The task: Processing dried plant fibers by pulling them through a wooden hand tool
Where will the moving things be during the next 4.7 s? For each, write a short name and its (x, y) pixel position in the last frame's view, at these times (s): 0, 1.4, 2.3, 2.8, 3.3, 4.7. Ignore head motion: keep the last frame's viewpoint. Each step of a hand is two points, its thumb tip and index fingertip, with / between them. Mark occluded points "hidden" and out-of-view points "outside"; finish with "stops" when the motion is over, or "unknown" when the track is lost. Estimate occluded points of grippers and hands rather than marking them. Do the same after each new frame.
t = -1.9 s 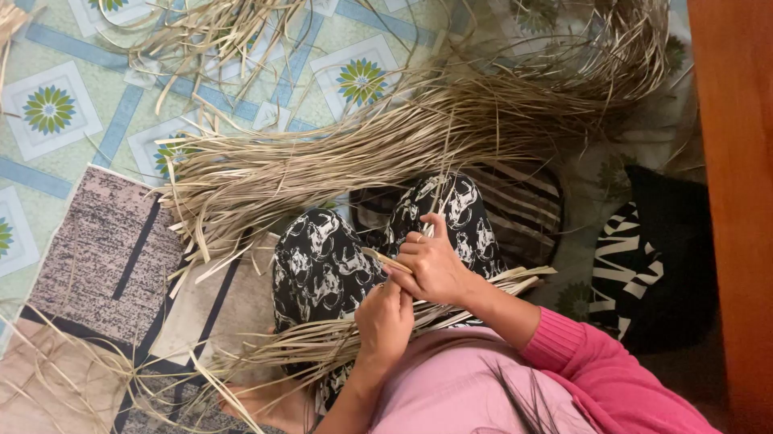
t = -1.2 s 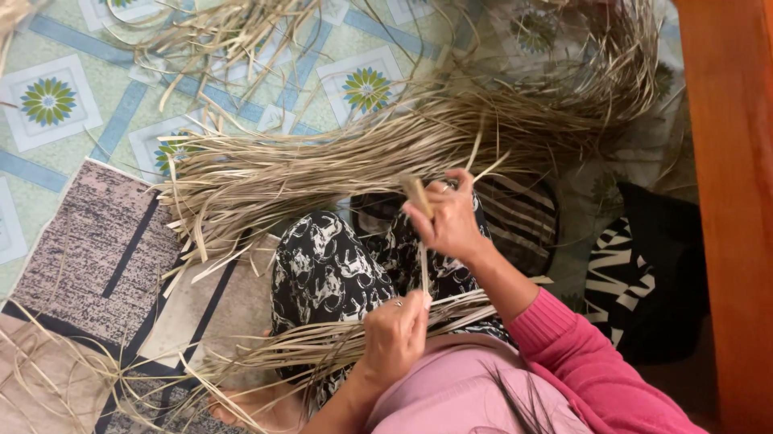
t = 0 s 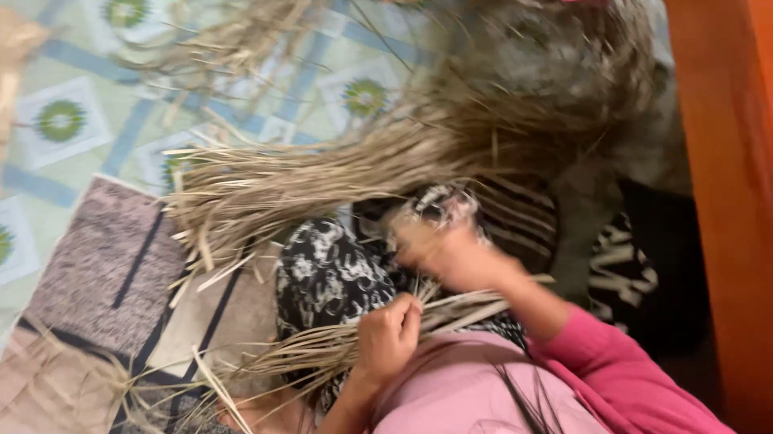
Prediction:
flat wooden hand tool: (405, 235) (421, 311) (405, 295) (418, 164) (357, 252) (369, 265)
few dried fiber strands: (423, 287) (441, 218) (444, 222) (397, 254) (324, 307) (450, 251)
left hand: (414, 308)/(410, 323) (392, 304)/(399, 313) (390, 308)/(397, 305) (371, 328)/(381, 338) (266, 327)/(249, 304) (392, 301)/(396, 291)
right hand: (424, 261)/(403, 240) (402, 302)/(386, 291) (384, 287)/(396, 289) (415, 166)/(403, 154) (358, 259)/(380, 278) (367, 276)/(396, 287)

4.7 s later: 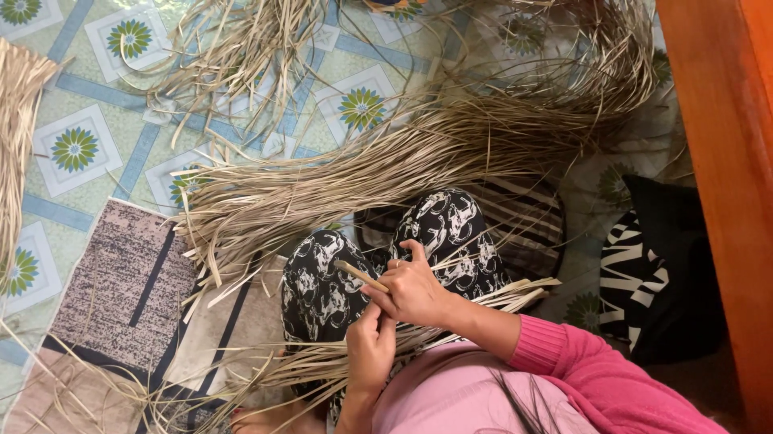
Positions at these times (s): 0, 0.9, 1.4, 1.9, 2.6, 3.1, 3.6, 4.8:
flat wooden hand tool: (364, 278) (448, 162) (369, 283) (470, 142) (373, 301) (377, 283) (488, 120) (466, 135)
few dried fiber strands: (444, 260) (414, 275) (451, 272) (428, 264) (448, 270) (452, 278) (426, 262) (414, 257)
left hand: (389, 313)/(393, 302) (372, 358)/(376, 376) (391, 322)/(404, 318) (388, 341)/(388, 362) (393, 320)/(395, 328) (396, 321)/(398, 334) (361, 366)/(367, 385) (363, 344)/(375, 358)
right hand: (362, 289)/(392, 299) (445, 174)/(455, 188) (364, 306)/(392, 314) (465, 160)/(471, 160) (369, 302)/(367, 297) (366, 291)/(375, 285) (475, 132)/(488, 149) (457, 149)/(464, 153)

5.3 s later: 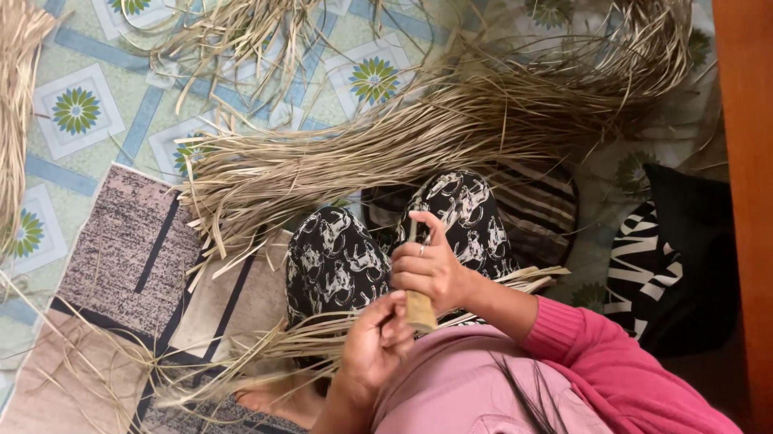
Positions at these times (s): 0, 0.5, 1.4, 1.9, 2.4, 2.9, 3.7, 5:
flat wooden hand tool: (419, 304) (491, 145) (432, 304) (429, 317) (450, 313) (468, 159) (390, 226) (533, 114)
few dried fiber strands: (417, 231) (427, 239) (381, 223) (395, 232) (422, 225) (419, 257) (404, 277) (387, 262)
left hand: (396, 296)/(396, 310) (385, 314)/(390, 317) (395, 296)/(401, 297) (408, 298)/(407, 313) (413, 305)/(414, 319) (399, 319)/(409, 330) (403, 285)/(398, 285) (365, 305)/(375, 311)
right hand: (389, 303)/(389, 288) (503, 128)/(512, 149) (410, 313)/(379, 277) (401, 315)/(400, 296) (419, 324)/(403, 304) (447, 164)/(472, 140) (377, 253)/(408, 275) (495, 136)/(495, 174)

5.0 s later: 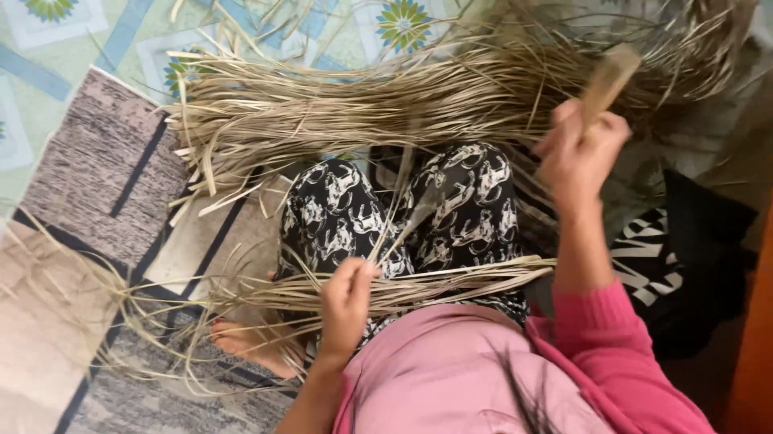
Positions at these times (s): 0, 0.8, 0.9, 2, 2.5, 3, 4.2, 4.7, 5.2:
flat wooden hand tool: (604, 90) (549, 91) (611, 90) (598, 105) (463, 271) (521, 202) (442, 182) (540, 145) (371, 244)
few dried fiber strands: (405, 229) (450, 239) (431, 209) (476, 216) (507, 184) (431, 221) (476, 180) (313, 210) (331, 257)
left hand: (375, 271)/(384, 278) (396, 290)/(404, 303) (382, 281)/(391, 293) (411, 281)/(421, 293) (432, 265)/(438, 270) (415, 268)/(414, 268) (433, 283)/(346, 192) (56, 340)/(56, 324) (237, 230)/(244, 241)
right hand: (554, 109)/(540, 152) (557, 114)/(532, 107) (566, 115)/(542, 122) (569, 123)/(553, 124) (438, 253)/(440, 249) (537, 181)/(500, 173) (434, 213)/(405, 227) (542, 135)/(528, 127) (342, 269)/(337, 210)

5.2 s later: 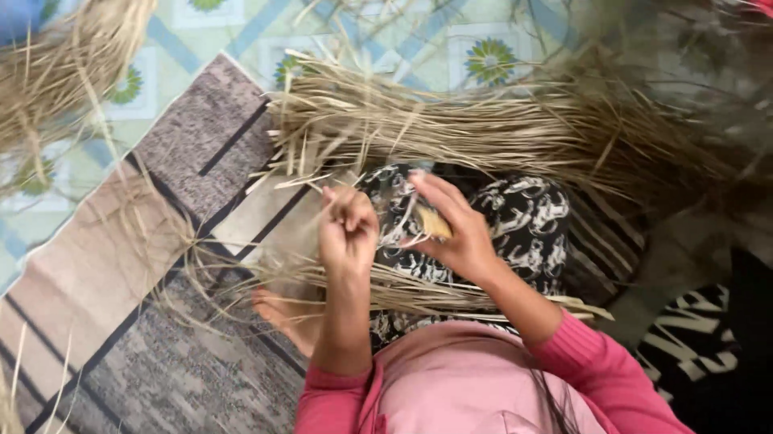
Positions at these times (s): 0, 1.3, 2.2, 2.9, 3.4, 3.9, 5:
flat wooden hand tool: (432, 222) (501, 284) (488, 223) (490, 225) (529, 233) (456, 220) (535, 203)
few dried fiber strands: hidden hidden hidden (292, 105) (476, 147) (492, 168) (541, 179)
left hand: (319, 189)/(322, 198) (459, 293)/(470, 261) (342, 137)/(338, 133) (303, 130)/(295, 127) (445, 201)/(448, 195) (448, 255)/(454, 242) (453, 232)/(462, 230)
right hand: (400, 240)/(413, 184) (518, 293)/(528, 291) (497, 228)/(501, 217) (494, 223)/(497, 218) (510, 226)/(481, 234) (446, 232)/(463, 240) (509, 206)/(523, 192)

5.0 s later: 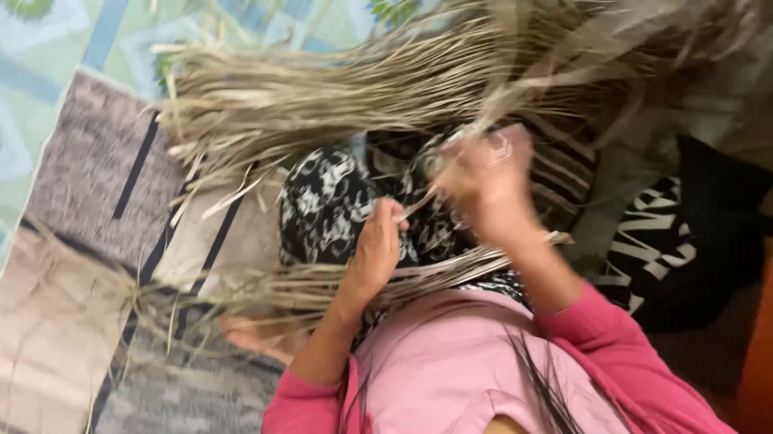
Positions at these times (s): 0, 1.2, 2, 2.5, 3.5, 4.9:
flat wooden hand tool: (465, 169) (545, 126) (617, 111) (439, 166) (399, 213) (388, 224)
few dried fiber strands: (465, 139) (331, 137) (375, 161) (379, 149) (413, 126) (412, 131)
left hand: (392, 220)/(400, 216) (273, 264)/(290, 262) (78, 321)/(82, 332) (334, 168)/(338, 165) (409, 232)/(401, 249) (398, 243)/(391, 258)
right hand: (439, 179)/(449, 160) (504, 115)/(467, 132) (616, 70)/(598, 77) (425, 174)/(394, 181) (384, 222)/(406, 219) (377, 227)/(386, 227)

